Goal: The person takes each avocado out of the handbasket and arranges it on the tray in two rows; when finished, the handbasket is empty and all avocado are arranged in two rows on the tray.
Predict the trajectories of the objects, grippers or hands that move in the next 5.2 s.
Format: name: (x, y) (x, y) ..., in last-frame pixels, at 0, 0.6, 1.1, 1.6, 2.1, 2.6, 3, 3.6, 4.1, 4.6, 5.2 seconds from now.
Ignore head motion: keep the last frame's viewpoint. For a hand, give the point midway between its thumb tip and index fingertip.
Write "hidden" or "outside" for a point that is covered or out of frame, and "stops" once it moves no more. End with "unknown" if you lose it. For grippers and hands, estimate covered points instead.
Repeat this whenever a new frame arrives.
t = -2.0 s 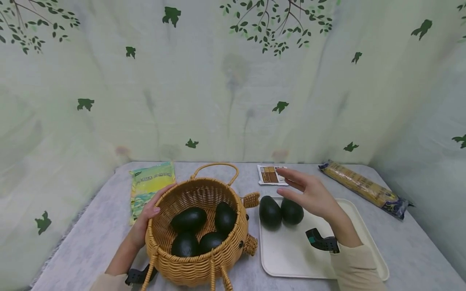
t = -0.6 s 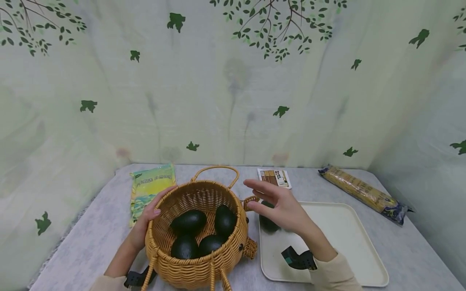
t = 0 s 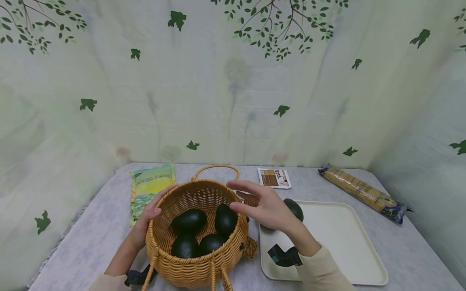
dark green avocado: (189, 221) (189, 221) (189, 221) (189, 221) (189, 221) (189, 221) (189, 221) (189, 223) (188, 222) (186, 228) (181, 230)
right hand: (223, 195) (205, 192) (191, 189) (180, 204) (170, 208) (169, 215) (173, 217) (176, 217) (177, 218) (178, 222) (179, 222)

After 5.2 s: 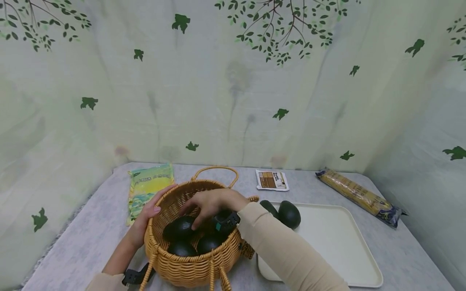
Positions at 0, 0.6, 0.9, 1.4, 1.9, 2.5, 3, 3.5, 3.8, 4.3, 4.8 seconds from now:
dark green avocado: (181, 229) (179, 228) (176, 227) (177, 227) (177, 225) (181, 216) (186, 210) (195, 205) (201, 202) (209, 204) (218, 208)
right hand: (178, 221) (176, 221) (170, 218) (170, 222) (170, 219) (174, 212) (182, 205) (192, 202) (198, 200) (207, 205) (217, 212)

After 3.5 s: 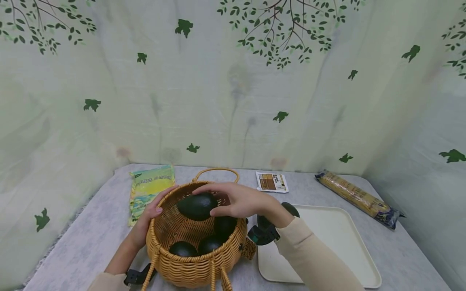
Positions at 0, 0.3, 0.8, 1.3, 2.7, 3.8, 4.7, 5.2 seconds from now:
dark green avocado: (197, 205) (203, 202) (211, 203) (221, 207) (250, 205) (258, 209) (306, 206) (317, 207)
right hand: (194, 203) (200, 200) (208, 205) (219, 212) (244, 212) (242, 209) (289, 205) (303, 204)

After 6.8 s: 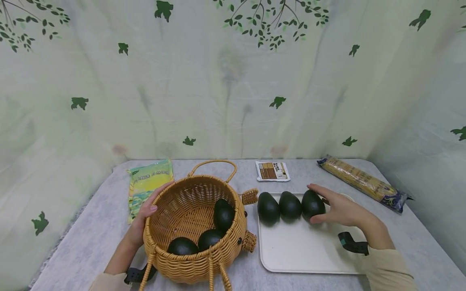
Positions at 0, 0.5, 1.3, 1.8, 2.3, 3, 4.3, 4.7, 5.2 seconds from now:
right hand: (302, 201) (302, 193) (284, 187) (272, 188) (232, 189) (212, 199) (177, 206) (175, 204) (166, 216)

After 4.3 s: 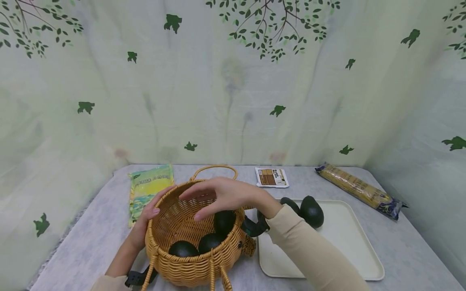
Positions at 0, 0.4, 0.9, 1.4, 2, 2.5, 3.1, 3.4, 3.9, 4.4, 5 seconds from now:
right hand: (181, 208) (179, 206) (170, 217) (171, 228) (172, 236) (165, 230) (170, 244) (172, 243) (176, 245) stops

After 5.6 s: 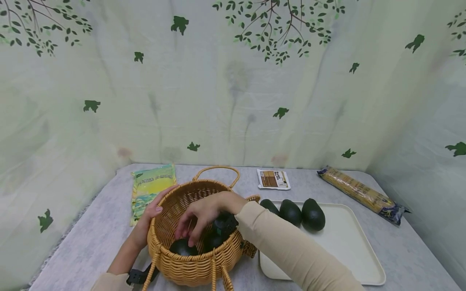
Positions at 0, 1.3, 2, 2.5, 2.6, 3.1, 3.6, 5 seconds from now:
dark green avocado: (184, 248) (177, 244) (176, 244) (182, 249) (182, 249) (184, 248) (174, 238) (182, 232)
right hand: (178, 241) (170, 238) (168, 235) (174, 239) (170, 241) (173, 244) (168, 227) (169, 228)

